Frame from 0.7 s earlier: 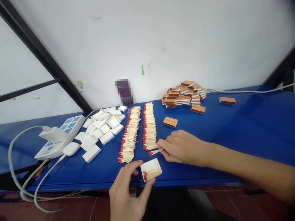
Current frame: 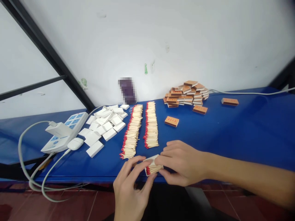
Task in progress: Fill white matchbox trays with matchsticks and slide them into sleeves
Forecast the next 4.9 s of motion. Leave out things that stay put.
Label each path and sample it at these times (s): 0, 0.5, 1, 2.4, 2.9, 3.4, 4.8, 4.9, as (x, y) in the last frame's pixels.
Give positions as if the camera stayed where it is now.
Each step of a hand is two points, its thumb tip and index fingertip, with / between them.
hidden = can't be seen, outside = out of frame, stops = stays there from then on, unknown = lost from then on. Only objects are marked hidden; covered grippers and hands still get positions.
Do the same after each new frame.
left hand: (150, 171)/(150, 164) (151, 171)/(151, 168) (152, 171)/(151, 166) (151, 172)/(146, 160) (149, 174)/(145, 161) (145, 182)/(142, 173) (144, 184)/(146, 178) (144, 185)/(146, 178)
right hand: (162, 170)/(163, 169) (158, 148)/(155, 146) (156, 150)/(154, 149) (158, 150)/(153, 149) (161, 151)/(158, 154) (159, 151)/(155, 153) (158, 154)/(151, 152) (158, 150)/(154, 149)

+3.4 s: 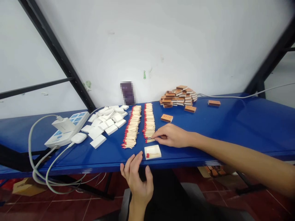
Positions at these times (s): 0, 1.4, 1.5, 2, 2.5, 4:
left hand: (144, 166)/(142, 157) (144, 168)/(146, 161) stops
right hand: (156, 140)/(153, 143) (156, 142)/(150, 142) (156, 139)/(152, 139) (158, 138)/(158, 139) (158, 138)/(157, 140) (158, 142)/(147, 142)

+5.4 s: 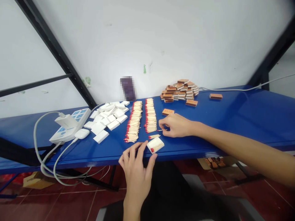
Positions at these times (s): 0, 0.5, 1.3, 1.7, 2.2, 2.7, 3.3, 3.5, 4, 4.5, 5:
right hand: (164, 131)/(166, 131) (160, 132)/(159, 134) (155, 132)/(155, 135) (157, 132)/(156, 135) (155, 131)/(157, 135) (156, 131)/(162, 134) (157, 131)/(162, 134) (157, 130)/(161, 133) (156, 130)/(158, 135) (156, 133)/(156, 136) (154, 139)/(156, 137)

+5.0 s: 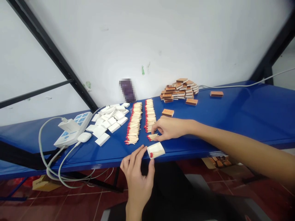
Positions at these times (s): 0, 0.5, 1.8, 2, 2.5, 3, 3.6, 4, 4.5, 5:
bunch of red-tipped matchsticks: (154, 136) (155, 135) (158, 135) (158, 135) (156, 135) (154, 148) stops
right hand: (154, 140)/(156, 138) (155, 139)/(158, 138) (164, 136)/(160, 137) (164, 135)/(158, 137) (161, 136)/(156, 138) (157, 148)/(153, 150) (157, 151)/(156, 151) (155, 150)/(156, 150) (157, 147)/(158, 145) (162, 141)/(160, 137)

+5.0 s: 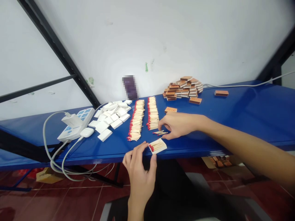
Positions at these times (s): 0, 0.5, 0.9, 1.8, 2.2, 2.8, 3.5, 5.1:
few red-tipped matchsticks: (160, 133) (160, 134) (158, 133) (153, 145) (155, 143) stops
right hand: (164, 138)/(162, 134) (166, 136)/(165, 135) (164, 134)/(164, 135) (156, 148)/(157, 149) (157, 144)/(159, 145) (160, 144)/(163, 145) (165, 134)/(166, 136) (156, 128)/(155, 128)

